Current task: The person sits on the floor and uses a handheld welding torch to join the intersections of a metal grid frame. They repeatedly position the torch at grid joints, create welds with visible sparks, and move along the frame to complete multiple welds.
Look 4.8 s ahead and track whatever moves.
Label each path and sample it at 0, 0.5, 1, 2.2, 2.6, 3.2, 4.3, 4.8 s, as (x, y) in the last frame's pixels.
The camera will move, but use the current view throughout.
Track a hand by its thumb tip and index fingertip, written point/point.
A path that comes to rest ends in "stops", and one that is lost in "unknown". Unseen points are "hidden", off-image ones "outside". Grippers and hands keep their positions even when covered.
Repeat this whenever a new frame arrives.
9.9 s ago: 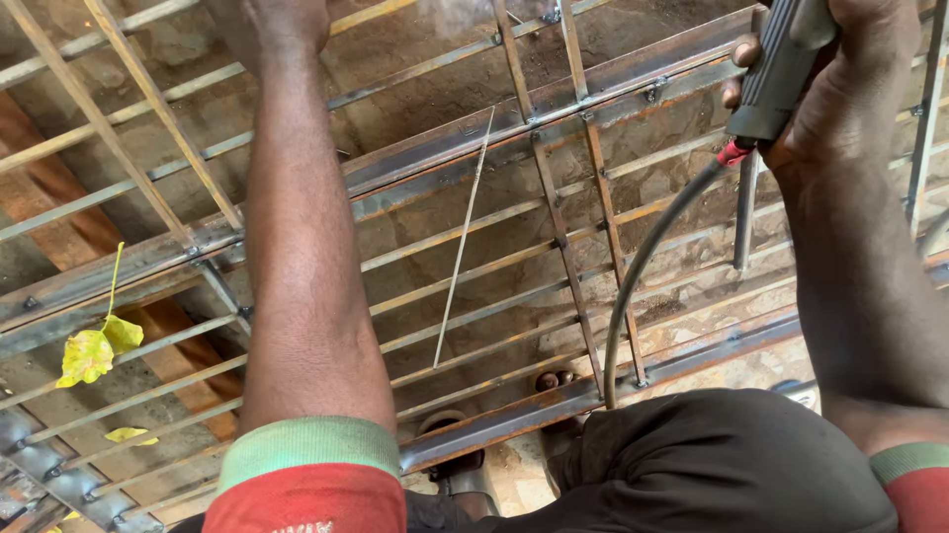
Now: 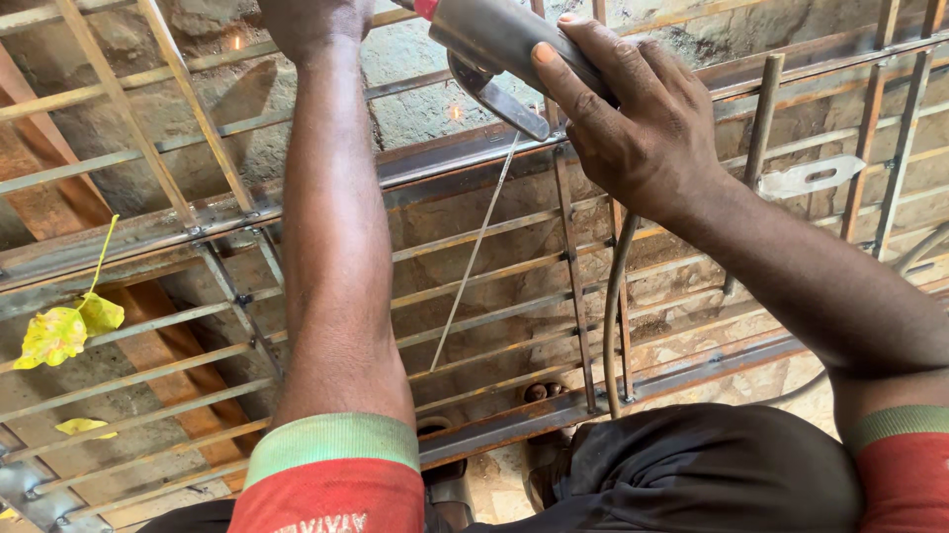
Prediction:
welding torch with grey handle: (482, 30) (607, 206) (747, 404) hidden outside outside outside outside
right hand: (583, 91)/(547, 68) (605, 146)/(581, 155) (756, 389)/(769, 359) unknown

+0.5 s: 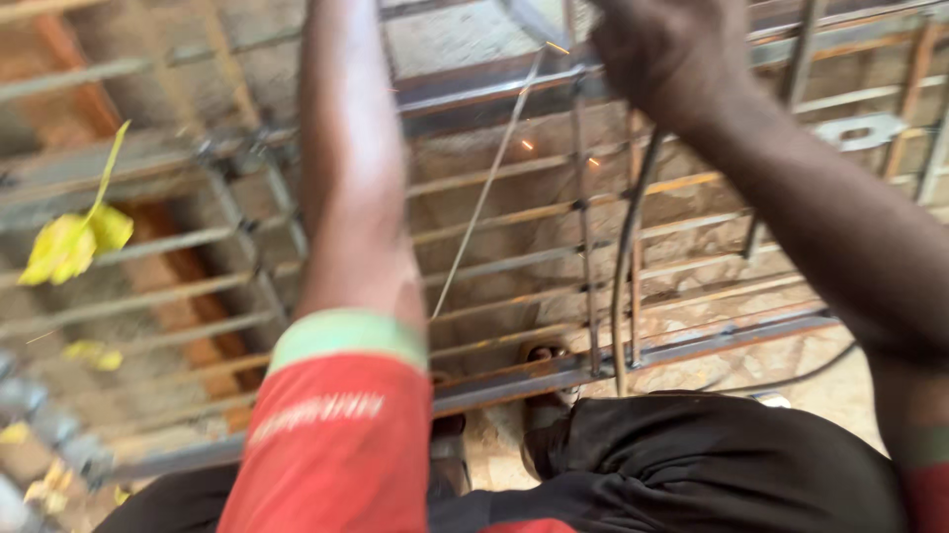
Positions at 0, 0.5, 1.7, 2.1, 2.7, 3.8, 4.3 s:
welding torch with grey handle: (631, 22) (772, 237) hidden hidden outside outside outside
right hand: (632, 8)/(605, 15) (786, 202)/(803, 174) unknown

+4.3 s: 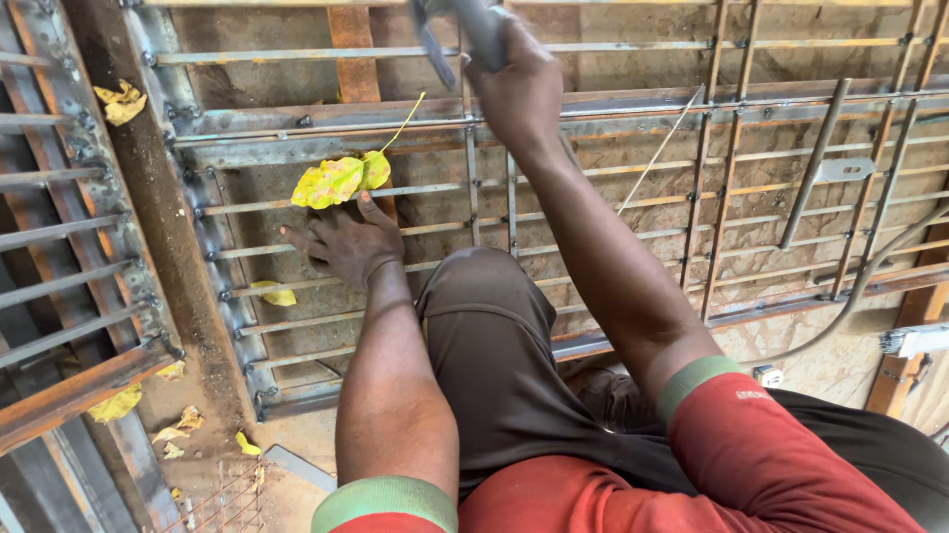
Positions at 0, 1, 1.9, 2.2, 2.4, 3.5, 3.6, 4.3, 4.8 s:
welding torch with grey handle: (472, 21) (470, 14) (472, 19) (470, 20) (468, 18) (433, 28) (434, 30) (432, 26) (424, 19)
left hand: (364, 192)/(335, 207) (366, 187)/(331, 199) (371, 187)/(336, 201) (367, 185)/(333, 201) (365, 187)/(331, 203) (354, 186)/(315, 195) stops
right hand: (471, 48)/(497, 10) (470, 48)/outside (468, 49)/outside (469, 51)/outside (466, 54)/(496, 2) (437, 65)/(445, 26) (438, 62)/(453, 13) (437, 59)/(454, 1) (438, 62)/(462, 6)

